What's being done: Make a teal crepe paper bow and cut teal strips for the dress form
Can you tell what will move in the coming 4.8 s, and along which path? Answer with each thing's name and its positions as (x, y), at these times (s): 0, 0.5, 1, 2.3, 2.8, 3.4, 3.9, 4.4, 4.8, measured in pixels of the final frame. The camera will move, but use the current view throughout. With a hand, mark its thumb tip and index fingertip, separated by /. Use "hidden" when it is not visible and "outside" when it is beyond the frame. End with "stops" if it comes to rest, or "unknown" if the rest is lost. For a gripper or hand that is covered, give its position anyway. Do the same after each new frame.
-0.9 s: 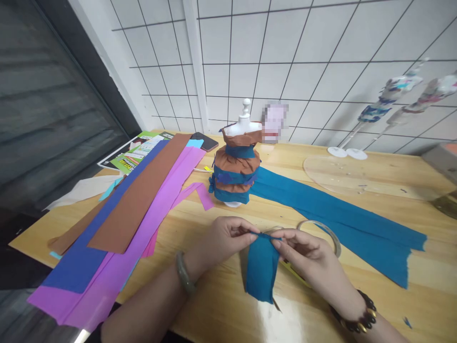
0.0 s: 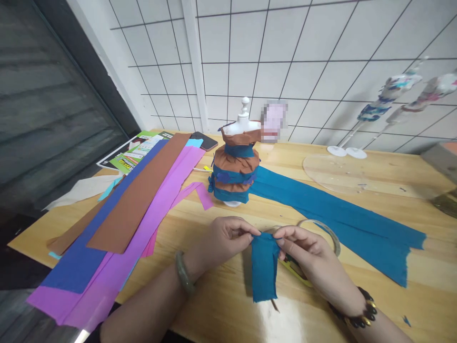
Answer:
small teal crepe paper piece: (265, 267) (265, 268) (256, 272) (260, 264) (257, 260) (257, 261) (261, 265) (261, 265) (262, 259)
right hand: (277, 238)/(273, 239) (277, 238)/(272, 240) (272, 252)/(267, 253) (271, 245)/(265, 236) (270, 243)/(265, 235) (270, 241)/(266, 240) (268, 243)/(261, 240) (269, 243)/(263, 242) (273, 240)/(269, 234)

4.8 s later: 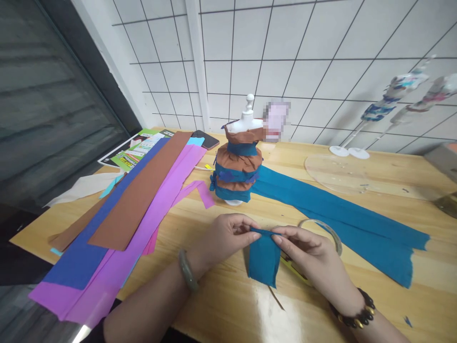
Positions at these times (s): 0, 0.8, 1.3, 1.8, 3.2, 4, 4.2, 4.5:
left hand: (261, 236)/(260, 231) (255, 232)/(261, 232) (255, 234)/(262, 235) (261, 233)/(256, 231) (259, 237)/(261, 231) (265, 242)/(267, 241) stops
right hand: (275, 239)/(271, 233) (279, 239)/(273, 237) (279, 237)/(274, 235) (274, 243)/(269, 240) (271, 242)/(268, 237) (267, 247)/(261, 238) (269, 245)/(265, 243) (269, 243)/(266, 242)

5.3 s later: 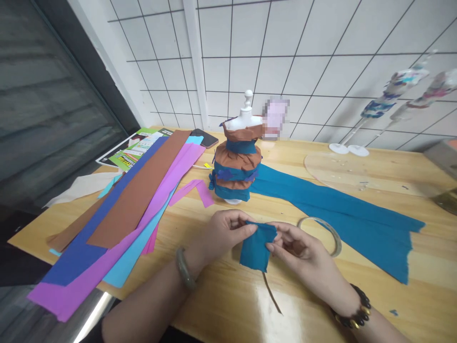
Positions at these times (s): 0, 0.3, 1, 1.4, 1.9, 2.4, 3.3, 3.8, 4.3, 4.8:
small teal crepe paper piece: (257, 247) (247, 247) (242, 252) (256, 251) (264, 261) (263, 257) (269, 261) (265, 262) (261, 262) (263, 258)
thread snips: hidden (272, 241) (282, 230) (278, 225) stops
thin tape roll: (319, 237) (319, 237) (327, 234) stops
left hand: (258, 229)/(257, 227) (243, 219)/(241, 216) (244, 221)/(244, 220) (258, 230)/(255, 230) (261, 237)/(263, 237) (260, 236)/(265, 230) (258, 237)/(265, 234) (260, 240)/(260, 237) (261, 246)/(263, 247) (259, 240)/(263, 239)
right hand: (269, 243)/(266, 229) (269, 247)/(261, 234) (281, 233)/(277, 217) (285, 234)/(273, 223) (271, 243)/(267, 239) (274, 239)/(269, 234) (279, 240)/(272, 239) (281, 239)/(273, 247) (272, 254)/(270, 254) (275, 245)/(276, 246)

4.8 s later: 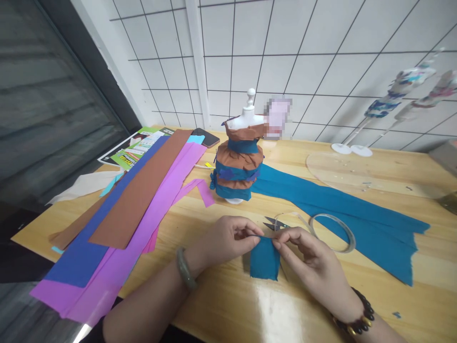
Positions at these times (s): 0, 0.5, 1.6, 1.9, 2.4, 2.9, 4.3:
small teal crepe paper piece: (264, 258) (262, 256) (261, 247) (262, 248) (260, 247) (263, 249) (263, 253)
right hand: (276, 245)/(278, 246) (277, 239)/(267, 240) (272, 241)/(267, 235) (273, 242)/(271, 238) (271, 244)/(266, 237) (275, 241)/(272, 236) (281, 241)/(272, 239)

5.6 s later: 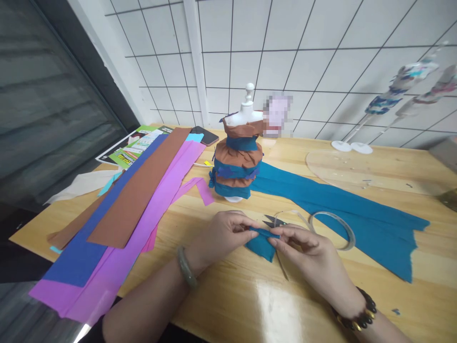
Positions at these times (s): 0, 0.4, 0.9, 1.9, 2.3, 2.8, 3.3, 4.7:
left hand: (259, 233)/(262, 228) (258, 230)/(264, 229) (262, 239)/(268, 233) (262, 238)/(266, 229) (260, 235)/(261, 230) (257, 232)/(259, 230) (258, 235)/(262, 232) (261, 243)/(264, 222)
right hand: (271, 241)/(268, 232) (275, 238)/(272, 233) (270, 241)/(266, 240) (269, 242)/(266, 242) (274, 240)/(271, 234) (277, 237)/(273, 234) (278, 237)/(273, 236) (275, 238)/(273, 231)

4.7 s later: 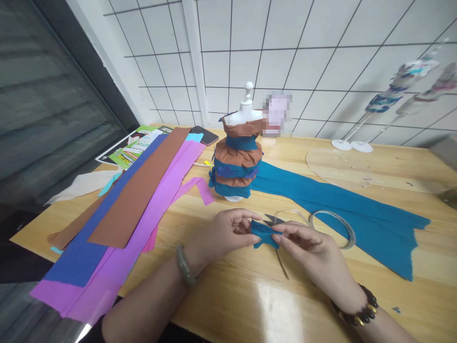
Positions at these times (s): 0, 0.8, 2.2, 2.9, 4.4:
left hand: (261, 242)/(264, 221) (259, 236)/(262, 227) (263, 237)/(268, 234) (262, 236)/(264, 234) (257, 233)/(263, 231)
right hand: (275, 238)/(273, 230) (275, 238)/(272, 231) (267, 243)/(263, 232) (271, 240)/(268, 234) (277, 236)/(271, 235)

